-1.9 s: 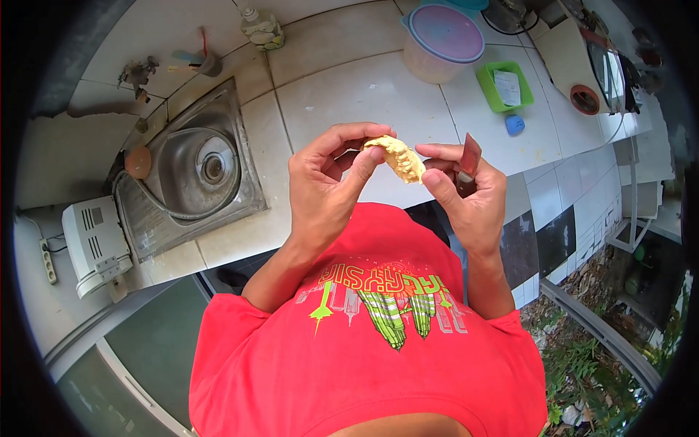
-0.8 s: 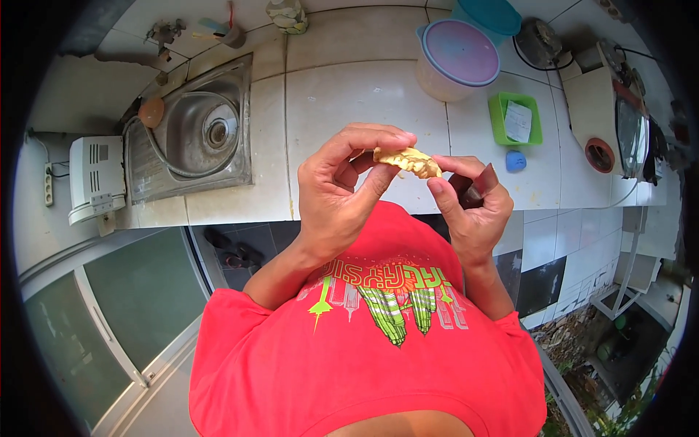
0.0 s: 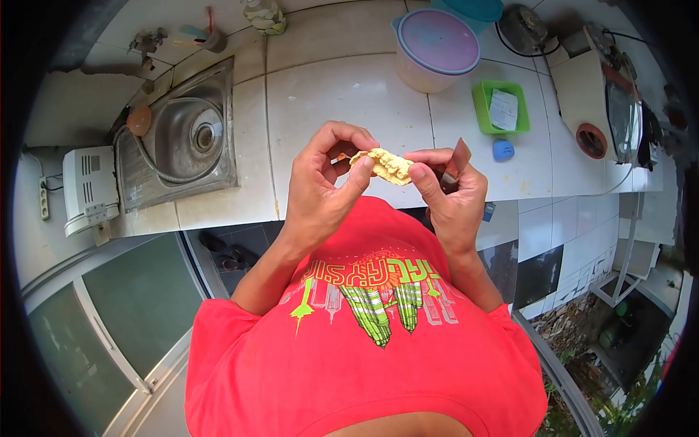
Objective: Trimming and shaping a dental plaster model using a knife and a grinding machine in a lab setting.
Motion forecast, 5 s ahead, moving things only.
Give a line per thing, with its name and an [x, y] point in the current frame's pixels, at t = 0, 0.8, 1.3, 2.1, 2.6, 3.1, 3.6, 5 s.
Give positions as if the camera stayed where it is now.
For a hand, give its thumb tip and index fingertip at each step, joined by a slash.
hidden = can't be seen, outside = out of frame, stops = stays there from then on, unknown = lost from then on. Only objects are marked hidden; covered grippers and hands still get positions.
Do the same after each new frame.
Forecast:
yellow dental plaster model: [386, 165] [425, 147] stops
knife with dark brown handle: [454, 169] [489, 129] [409, 48] [423, 87] [483, 5] [425, 94] [421, 106] [412, 100]
translucent plastic tub of plaster powder: [434, 54] [434, 54] [425, 66] [433, 67] stops
round purple lid with blue rim: [438, 40] [438, 40] [424, 50] [432, 52] outside [467, 7] stops
left hand: [372, 159]/[367, 144] [379, 50]/[375, 42] [397, 80]/[387, 68] [413, 91]/[393, 75] [415, 94]/[393, 76] [405, 98]/[390, 80] [405, 101]/[390, 81] [322, 130]/[327, 120]
right hand: [410, 165]/[410, 157] [473, 121]/[474, 126] [408, 62]/[424, 53] [429, 93]/[428, 73] [487, 9]/outside [437, 91]/[431, 86] [426, 99]/[424, 96] [424, 94]/[423, 94]

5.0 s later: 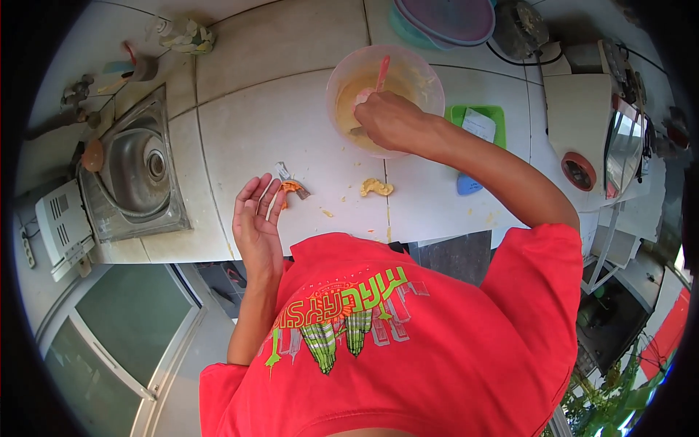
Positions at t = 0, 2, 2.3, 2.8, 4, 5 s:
knife with dark brown handle: [362, 131] [389, 135] [413, 99] [170, 147] [176, 110] [176, 110]
light blue plastic spatula: hidden hidden hidden hidden [173, 130] [126, 247]
left hand: [251, 198]/[258, 178] [242, 84]/[327, 41] [166, 169]/[193, 118] [125, 245]/[120, 212] [129, 261]/[122, 236] [116, 256]/[109, 221]
right hand: [377, 122]/[376, 122] [406, 146]/[394, 137] [421, 106]/[412, 90] [185, 141]/[181, 132] [175, 133]/[172, 127] [134, 247]/[124, 241]

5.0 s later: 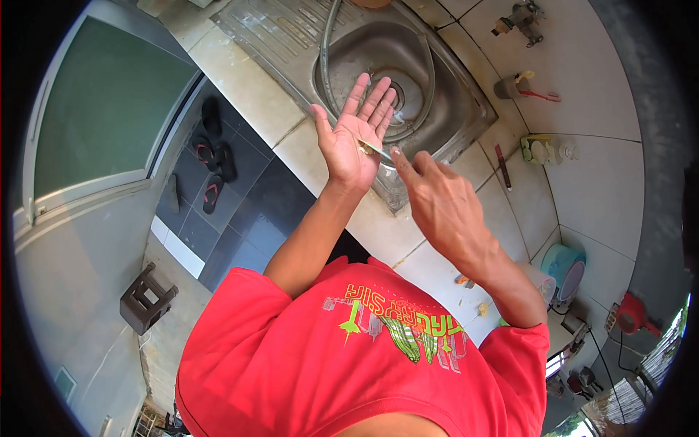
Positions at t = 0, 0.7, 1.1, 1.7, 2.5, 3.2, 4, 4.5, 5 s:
yellow dental plaster model: [482, 309] [482, 309] [482, 309] [482, 309] [482, 309] [482, 309] [482, 309] [482, 307] [497, 355]
light blue plastic spatula: [384, 154] [402, 150] [410, 166] [426, 193] [434, 116] [440, 150] [441, 274] [442, 285] [442, 285]
left hand: [313, 103]/[369, 77] [324, 100]/[392, 74] [335, 109]/[394, 77] [373, 123]/[411, 77] [331, 126]/[341, 114] [322, 90]/[362, 79] [376, 163]/[391, 151] [421, 225]/[428, 210] [498, 335]/[500, 319]
right hand: [419, 189]/[403, 155] [439, 188]/[422, 158] [431, 200]/[418, 174] [439, 214]/[431, 187] [440, 136]/[436, 118] [450, 168]/[444, 151] [450, 283]/[460, 274] [473, 300]/[489, 303] [469, 345]/[532, 346]

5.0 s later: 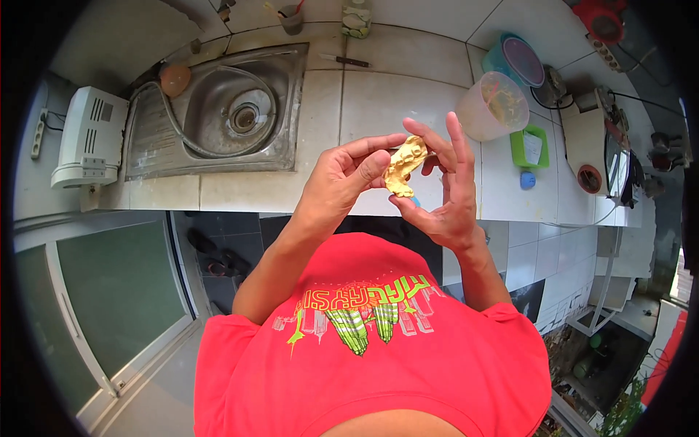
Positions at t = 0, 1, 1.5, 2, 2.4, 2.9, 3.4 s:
yellow dental plaster model: [404, 165] [122, 269] [147, 184] stops
grey water hose: [191, 145] [191, 145] [191, 145] [214, 142] [178, 134] [169, 106] [173, 119]
left hand: [382, 149]/[401, 140] [131, 262]/[127, 244] [126, 213]/[124, 206] [133, 129]/[140, 119] [223, 12]/[231, 19] [246, 5]/[248, 16] [248, 5]/[248, 16]
right hand: [397, 195]/[453, 114] [157, 261]/[134, 246] [163, 188]/[161, 182] [256, 75]/[261, 65] [256, 42]/[262, 39] [242, 37]/[242, 50] [248, 14]/[248, 26]

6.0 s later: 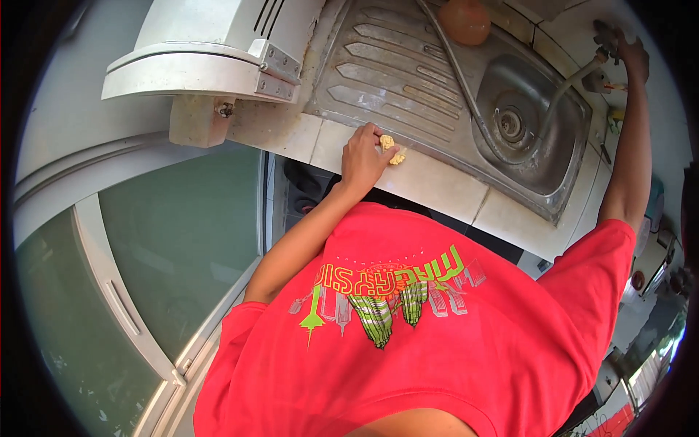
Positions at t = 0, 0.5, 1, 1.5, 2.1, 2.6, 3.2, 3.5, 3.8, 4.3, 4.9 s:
yellow dental plaster model: [391, 150] [338, 155] [226, 159] [163, 137] [169, 112] [168, 109] [162, 122] [162, 110] [164, 107] stops
left hand: [390, 147]/[376, 136] [347, 147]/[334, 137] [247, 150]/[243, 136] [197, 143]/[188, 119] [196, 116]/[192, 96] [194, 113]/[195, 93] [186, 131]/[187, 106] [182, 117]/[186, 100] [180, 113]/[187, 100] [180, 109]/[188, 99] [179, 106]/[189, 95]

